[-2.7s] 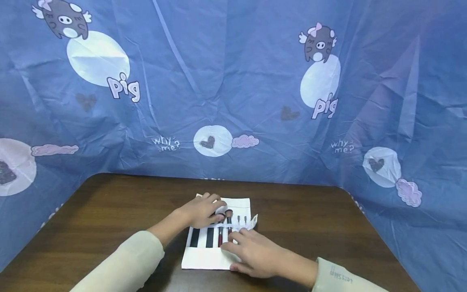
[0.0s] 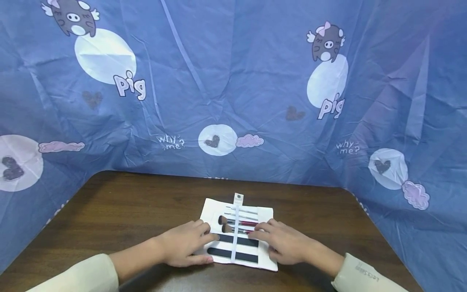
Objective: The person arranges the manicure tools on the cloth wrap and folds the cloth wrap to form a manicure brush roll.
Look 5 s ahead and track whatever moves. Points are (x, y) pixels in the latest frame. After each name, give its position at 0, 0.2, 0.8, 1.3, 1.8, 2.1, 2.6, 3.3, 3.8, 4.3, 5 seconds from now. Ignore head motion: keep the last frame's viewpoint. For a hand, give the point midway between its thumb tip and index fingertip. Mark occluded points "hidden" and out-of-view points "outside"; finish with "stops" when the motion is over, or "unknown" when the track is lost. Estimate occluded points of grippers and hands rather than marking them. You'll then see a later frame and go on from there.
white cloth wrap with manicure tools: (236, 234) (236, 235) (236, 236) (239, 245) (238, 246) (239, 246) (239, 239) (239, 233) stops
left hand: (215, 242) (213, 238) (214, 245) (214, 255) (209, 259) (206, 254) (203, 247) (200, 230) (200, 231) (201, 233) (208, 228)
right hand: (255, 236) (248, 236) (248, 238) (251, 248) (256, 262) (260, 262) (266, 254) (264, 232) (264, 231) (267, 233) (263, 228)

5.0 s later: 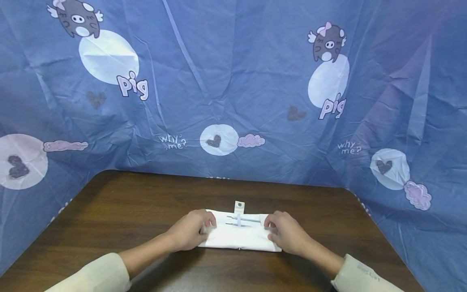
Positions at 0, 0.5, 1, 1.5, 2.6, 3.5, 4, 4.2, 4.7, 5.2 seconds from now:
white cloth wrap with manicure tools: (239, 232) (239, 232) (239, 227) stops
left hand: (209, 227) (217, 238) (219, 226) (218, 216) (220, 211) (227, 211) stops
right hand: (263, 228) (259, 239) (258, 229) (256, 219) (256, 216) (244, 203) (237, 199) (236, 203) (236, 210) (235, 211)

